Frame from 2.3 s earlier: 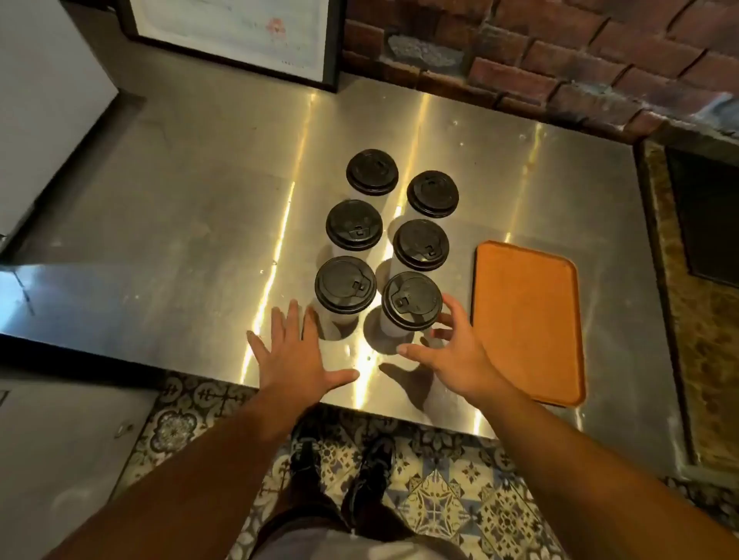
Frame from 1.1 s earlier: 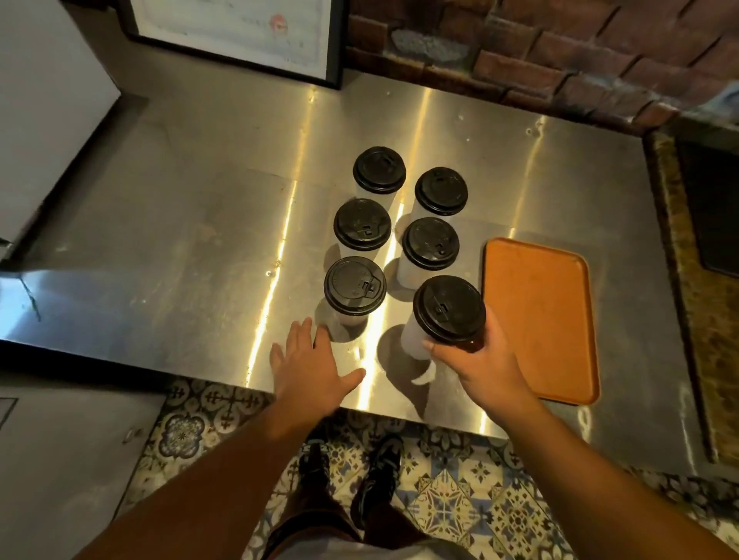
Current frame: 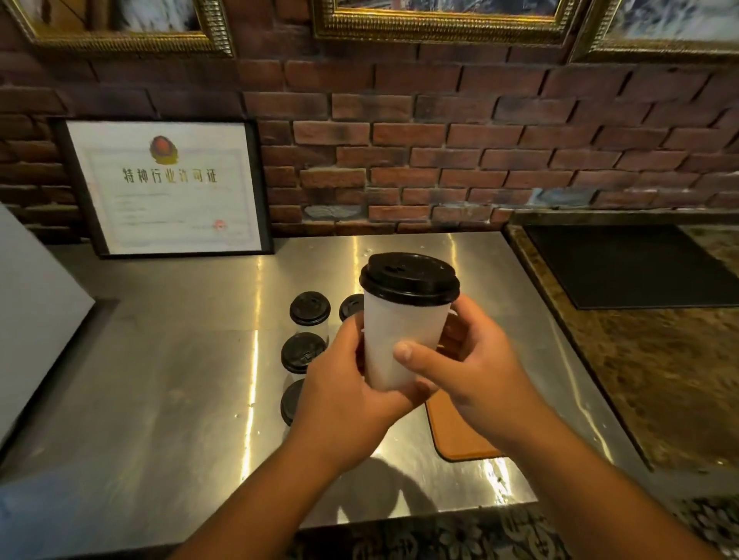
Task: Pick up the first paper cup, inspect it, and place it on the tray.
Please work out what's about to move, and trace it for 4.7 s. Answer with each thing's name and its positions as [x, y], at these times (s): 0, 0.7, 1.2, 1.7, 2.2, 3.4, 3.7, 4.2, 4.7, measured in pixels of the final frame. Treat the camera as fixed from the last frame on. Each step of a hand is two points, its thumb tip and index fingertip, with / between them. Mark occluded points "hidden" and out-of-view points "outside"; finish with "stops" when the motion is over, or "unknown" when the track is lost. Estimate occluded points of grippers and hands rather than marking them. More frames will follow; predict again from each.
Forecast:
white paper cup with black lid: [405, 320] [394, 307] [384, 303] [383, 303] [384, 255] [392, 282] [395, 291] [382, 295] [378, 294]
left hand: [439, 385]/[393, 312] [422, 380]/[380, 295] [420, 366]/[374, 286] [407, 364]/[359, 286] [413, 348]/[354, 240] [422, 378]/[365, 273] [420, 380]/[370, 283] stops
right hand: [396, 347]/[414, 285] [376, 345]/[402, 265] [369, 358]/[398, 267] [364, 360]/[391, 266] [361, 330]/[395, 219] [357, 368]/[405, 246] [351, 369]/[405, 248] [354, 364]/[397, 256] [352, 366]/[395, 256]

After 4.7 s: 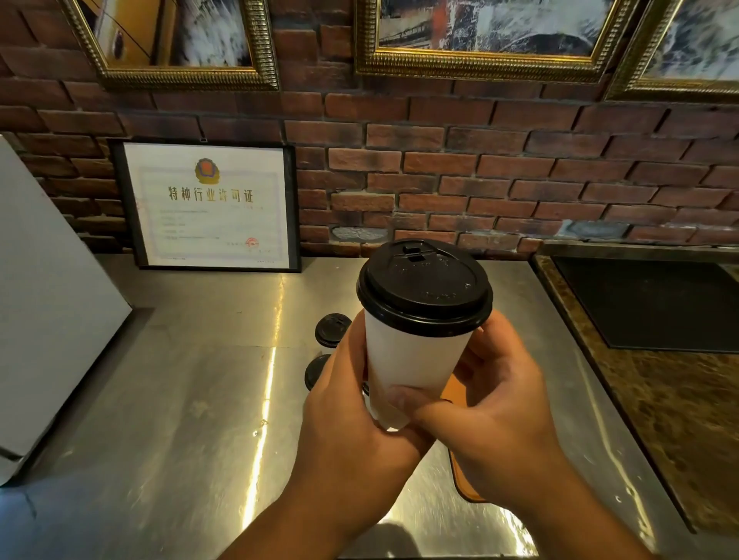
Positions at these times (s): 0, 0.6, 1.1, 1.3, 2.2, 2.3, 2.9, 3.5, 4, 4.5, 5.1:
white paper cup with black lid: [417, 333] [409, 332] [416, 335] [419, 337] [423, 322] [425, 323] [430, 320] [431, 324] [432, 330] stops
left hand: [453, 422]/[406, 321] [451, 417]/[398, 319] [454, 424]/[388, 318] [455, 426]/[392, 319] [460, 413]/[395, 307] [463, 413]/[398, 307] [469, 412]/[402, 303] [476, 420]/[409, 309] [479, 427]/[417, 315] [470, 419]/[404, 314] [470, 423]/[401, 307]
right hand: [391, 405]/[437, 296] [389, 394]/[423, 294] [397, 392]/[429, 300] [401, 397]/[435, 305] [413, 379]/[445, 291] [414, 375]/[445, 290] [419, 363]/[445, 286] [422, 382]/[448, 294] [419, 387]/[451, 297] [413, 393]/[447, 298] [401, 404]/[436, 299]

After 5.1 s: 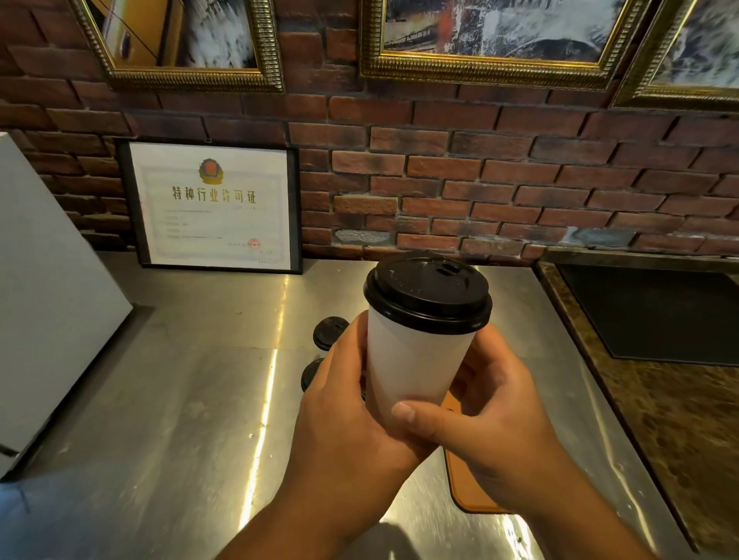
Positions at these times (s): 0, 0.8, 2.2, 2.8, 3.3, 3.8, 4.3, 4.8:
right hand: [389, 416]/[428, 308] [395, 427]/[439, 315] [397, 411]/[438, 305] [401, 415]/[441, 308] [401, 411]/[433, 311] [402, 404]/[436, 305] stops

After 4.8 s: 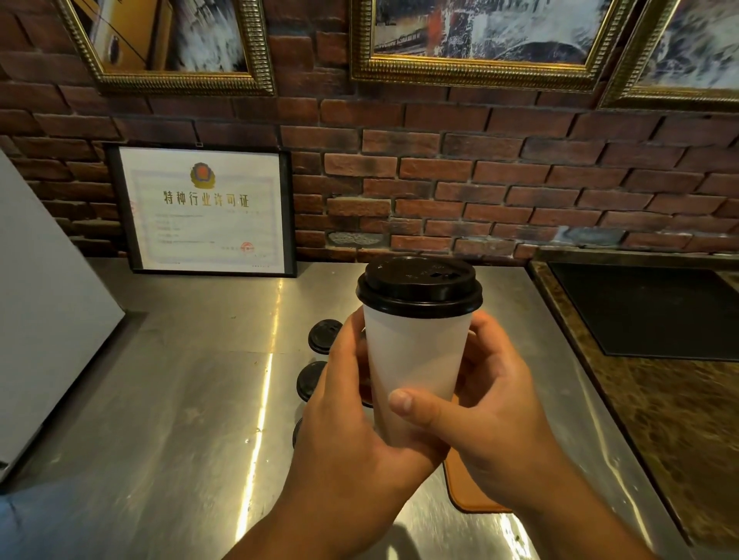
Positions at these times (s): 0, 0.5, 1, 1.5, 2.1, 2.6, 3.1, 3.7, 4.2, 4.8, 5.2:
white paper cup with black lid: [416, 348] [418, 348] [417, 344] [415, 337] [417, 334] [419, 332] [426, 332] [427, 333] [427, 341] [434, 344] [438, 339]
left hand: [465, 447]/[379, 309] [463, 444]/[382, 309] [464, 439]/[381, 306] [465, 428]/[380, 302] [462, 424]/[399, 314] [462, 418]/[408, 317] [465, 411]/[418, 312] [464, 416]/[419, 316] [464, 425]/[421, 325] [471, 425]/[421, 318] [474, 421]/[421, 313]
right hand: [393, 407]/[429, 304] [404, 401]/[434, 303] [399, 400]/[430, 303] [405, 387]/[433, 299] [399, 398]/[433, 302] [405, 400]/[440, 296] [408, 400]/[440, 292] [409, 408]/[436, 296] [406, 411]/[439, 302] [409, 413]/[446, 304] [420, 398]/[447, 297]

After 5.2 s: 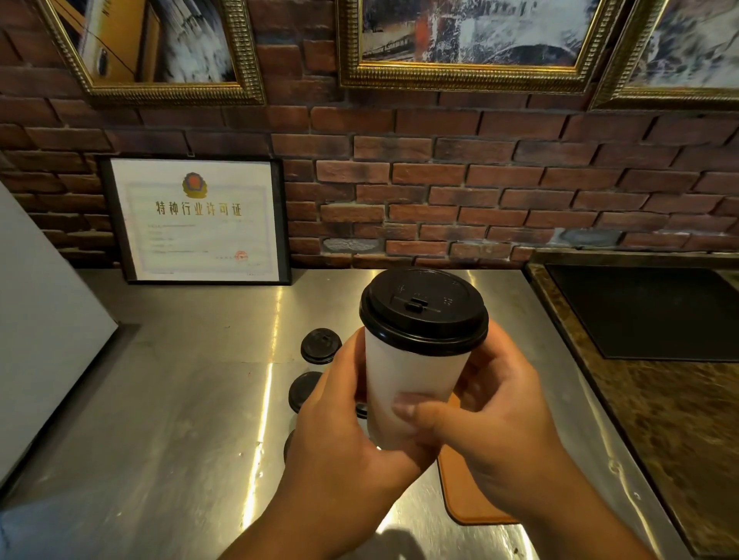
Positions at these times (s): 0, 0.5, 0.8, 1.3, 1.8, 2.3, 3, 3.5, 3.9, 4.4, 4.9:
white paper cup with black lid: [417, 356] [421, 352] [421, 353] [416, 355] [407, 357] [411, 367] [424, 376] [449, 395] [443, 395] [447, 386] [436, 390]
left hand: [456, 441]/[399, 329] [459, 445]/[399, 328] [466, 451]/[390, 324] [454, 429]/[396, 329] [447, 422]/[385, 323] [462, 448]/[389, 329] [475, 461]/[400, 337] [499, 486]/[422, 350] [502, 486]/[421, 355] [504, 475]/[417, 347] [493, 479]/[406, 352]
right hand: [397, 420]/[426, 312] [404, 399]/[428, 306] [406, 400]/[434, 307] [403, 405]/[438, 310] [398, 413]/[429, 318] [446, 320]/[409, 309] [485, 315]/[424, 285] [510, 278]/[410, 318] [512, 289]/[428, 309] [454, 379]/[491, 273] [445, 389]/[480, 278]

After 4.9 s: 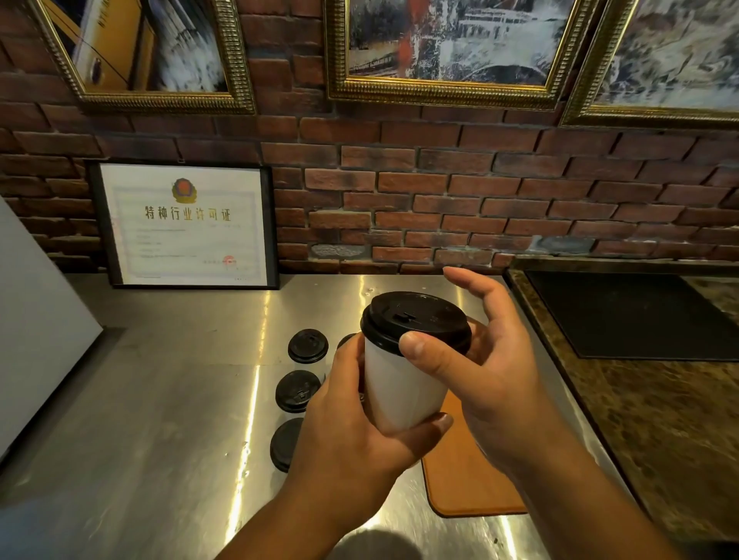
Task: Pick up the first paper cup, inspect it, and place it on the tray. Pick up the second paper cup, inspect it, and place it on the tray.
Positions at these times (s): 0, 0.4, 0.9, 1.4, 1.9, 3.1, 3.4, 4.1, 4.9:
white paper cup with black lid: [410, 363] [410, 357] [426, 347] [449, 345] [464, 351] [440, 364] stops
left hand: [460, 440]/[384, 332] [455, 417]/[385, 324] [463, 405]/[405, 321] [470, 398]/[432, 333] [407, 493]/[378, 447] [381, 518]/[370, 476] [383, 518]/[371, 475] [296, 526]/[268, 506] [292, 517]/[261, 477]
right hand: [412, 349]/[448, 263] [433, 339]/[441, 282] [427, 367]/[433, 313] [449, 360]/[448, 310] [457, 365]/[461, 330] [436, 384]/[440, 354] [443, 396]/[449, 367] [333, 484]/[339, 457] [296, 486]/[303, 433]

